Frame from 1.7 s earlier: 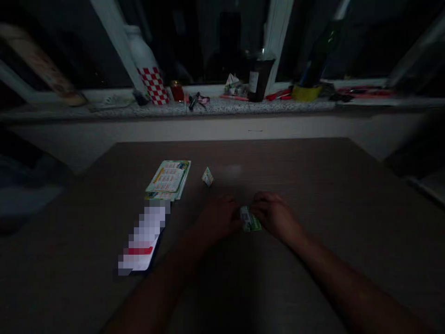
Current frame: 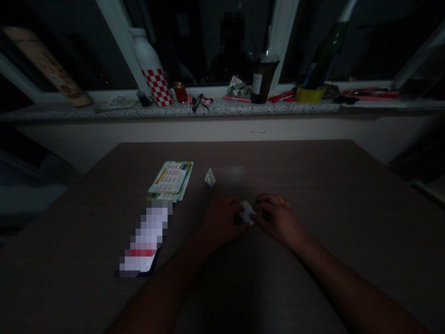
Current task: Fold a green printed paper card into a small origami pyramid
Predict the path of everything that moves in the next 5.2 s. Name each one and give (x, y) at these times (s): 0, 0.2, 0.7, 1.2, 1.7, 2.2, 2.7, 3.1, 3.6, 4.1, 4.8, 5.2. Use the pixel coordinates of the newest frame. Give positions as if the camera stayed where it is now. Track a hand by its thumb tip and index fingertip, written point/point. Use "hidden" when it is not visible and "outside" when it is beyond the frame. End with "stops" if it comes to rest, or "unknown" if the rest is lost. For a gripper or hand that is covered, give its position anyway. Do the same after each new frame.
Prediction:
left hand: (248, 226)/(244, 211) (248, 225)/(245, 213) (237, 210)/(238, 210) (247, 223)/(242, 211) (237, 207)/(236, 208) (244, 225)/(250, 213) (246, 221)/(246, 212) (248, 223)/(245, 217) (249, 223)/(249, 208) (249, 222)/(250, 212) (241, 226)/(247, 224) (241, 230)/(248, 227)
right hand: (253, 217)/(254, 211) (253, 216)/(254, 212) (253, 216)/(254, 212) (254, 216)/(252, 211) (254, 216)/(252, 211) (256, 215)/(252, 211) (257, 223)/(252, 210) (257, 219)/(254, 206) (257, 219)/(253, 205) (257, 221)/(252, 214) (256, 226)/(252, 222) (253, 220)/(248, 215)

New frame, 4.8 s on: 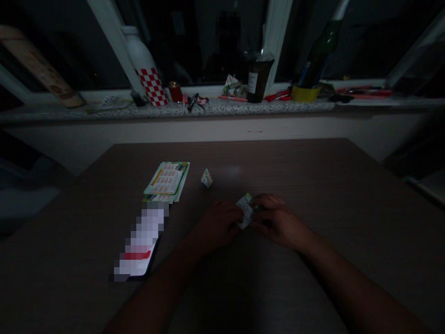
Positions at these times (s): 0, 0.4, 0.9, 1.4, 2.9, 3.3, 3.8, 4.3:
left hand: (238, 227)/(244, 224) (238, 230)/(244, 227) (241, 214)/(239, 216) (241, 212)/(237, 211) stops
right hand: (253, 226)/(249, 222) (250, 220)/(245, 215) (251, 218)/(244, 215) (248, 217)/(245, 214) (252, 219)/(244, 209) (251, 217)/(244, 210) (249, 219)/(245, 211) (248, 215)/(245, 211)

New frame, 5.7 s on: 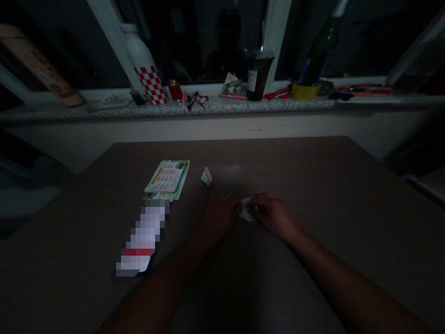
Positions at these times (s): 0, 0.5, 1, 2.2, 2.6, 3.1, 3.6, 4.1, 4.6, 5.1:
left hand: (242, 207)/(239, 208) (242, 208)/(240, 208) (242, 207)/(240, 208) (242, 207)/(240, 208) (240, 206)/(238, 207) (243, 216)/(239, 205) (232, 211)/(236, 207) (232, 208)/(233, 209) (241, 215)/(234, 211) (248, 219)/(234, 211)
right hand: (250, 210)/(246, 209) (248, 208)/(245, 208) (245, 212)/(244, 210) (248, 219)/(243, 209) (249, 219)/(241, 208) (249, 219)/(241, 209) (249, 219)/(240, 207) (249, 219)/(241, 208) (255, 215)/(240, 209) (253, 217)/(241, 208)

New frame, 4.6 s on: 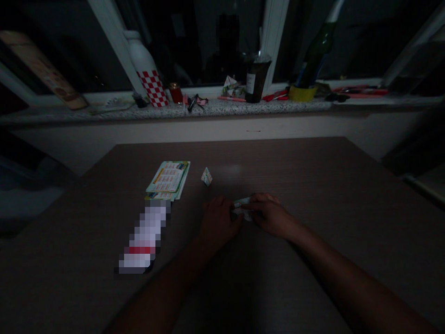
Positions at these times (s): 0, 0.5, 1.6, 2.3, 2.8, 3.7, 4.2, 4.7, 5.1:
green printed paper card: (243, 208) (243, 206) (244, 204) (247, 208) (250, 212) (251, 209) (244, 210) (245, 221) (249, 217)
left hand: (241, 214)/(233, 210) (247, 217)/(234, 210) (238, 211)/(241, 205) (246, 216)/(245, 217) (245, 216)/(244, 219) (244, 215)/(248, 214) (240, 209)/(236, 202) (245, 214)/(241, 197) (234, 207)/(240, 193)
right hand: (254, 214)/(239, 208) (252, 216)/(240, 207) (250, 214)/(245, 213) (252, 220)/(250, 221) unknown

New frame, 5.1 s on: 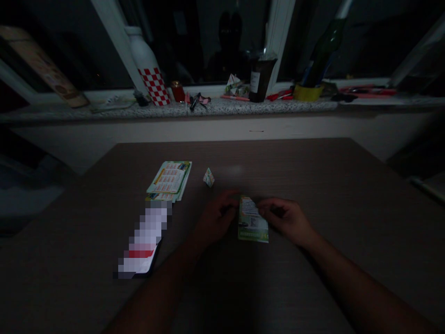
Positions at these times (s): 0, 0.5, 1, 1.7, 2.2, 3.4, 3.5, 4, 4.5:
green printed paper card: (252, 221) (251, 216) (248, 204) (256, 204) (254, 206) (255, 220) (257, 222) (254, 219) (250, 216)
left hand: (237, 210)/(243, 196) (244, 224)/(250, 212) (246, 217)/(250, 212) (247, 210)/(236, 215) (250, 215)/(232, 211) (260, 226)/(261, 221) (260, 227)/(261, 223) (257, 223)/(258, 218) (254, 217)/(255, 216)
right hand: (260, 211)/(256, 209) (264, 214)/(257, 211) (262, 217)/(260, 212) (263, 209)/(269, 216) (263, 211)/(268, 215) (266, 210)/(268, 219) (267, 209)/(269, 220) (262, 212)/(269, 226) (259, 216)/(265, 228)

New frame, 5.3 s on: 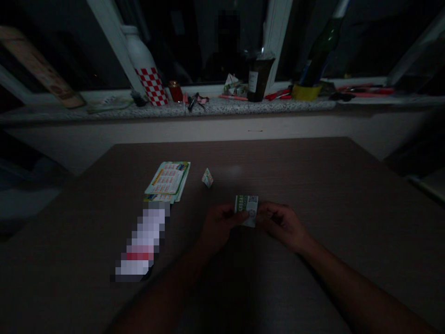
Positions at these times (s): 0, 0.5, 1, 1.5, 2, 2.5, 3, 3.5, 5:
green printed paper card: (245, 211) (252, 216) (250, 215) (249, 217) (246, 209) (240, 203) (244, 205) (244, 208) (249, 206)
left hand: (249, 213)/(249, 213) (243, 217)/(250, 215) (240, 215)/(247, 209) (245, 219)/(252, 216) (239, 213)/(247, 203) (252, 212)/(248, 208) (230, 196)/(231, 192) (248, 212)/(240, 201) (232, 205)/(233, 200)
right hand: (257, 215)/(258, 223) (261, 220)/(258, 215) (264, 218)/(260, 218) (262, 220)/(257, 220) (258, 212)/(259, 221) (253, 214)/(253, 219) (256, 216)/(260, 224) (260, 211)/(260, 215) (263, 215)/(262, 215)

